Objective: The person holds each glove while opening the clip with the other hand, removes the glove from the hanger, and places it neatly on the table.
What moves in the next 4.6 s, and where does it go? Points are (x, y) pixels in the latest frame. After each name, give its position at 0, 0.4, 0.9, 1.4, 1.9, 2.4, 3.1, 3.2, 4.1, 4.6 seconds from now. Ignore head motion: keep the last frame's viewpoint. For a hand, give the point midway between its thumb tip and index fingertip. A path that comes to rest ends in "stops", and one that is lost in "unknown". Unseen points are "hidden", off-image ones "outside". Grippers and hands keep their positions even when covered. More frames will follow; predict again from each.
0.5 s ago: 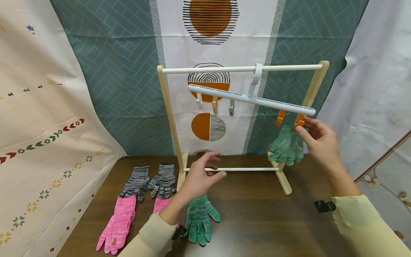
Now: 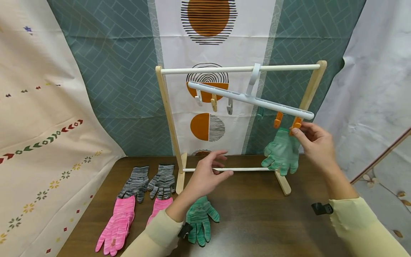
green knit glove: (283, 151) (283, 151) (283, 151) (281, 163) (279, 166) (279, 168) (280, 167) (279, 168) (269, 171) (258, 176)
left hand: (228, 162) (237, 159) (255, 153) (270, 149) (271, 151) (272, 152) (273, 153) (272, 153) (260, 156) (250, 161)
right hand: (293, 128) (290, 131) (288, 135) (288, 136) (286, 136) (288, 134) (291, 132) (291, 132) (295, 128) (295, 124)

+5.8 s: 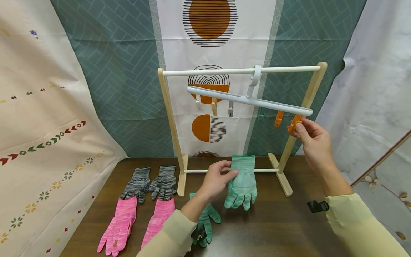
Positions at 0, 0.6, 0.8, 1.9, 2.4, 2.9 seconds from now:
green knit glove: (242, 182) (241, 186) (241, 187) (241, 204) (241, 212) (241, 215)
left hand: (235, 168) (233, 173) (232, 174) (234, 188) (233, 195) (232, 199)
right hand: (295, 121) (297, 122) (297, 124) (292, 146) (287, 158) (289, 166)

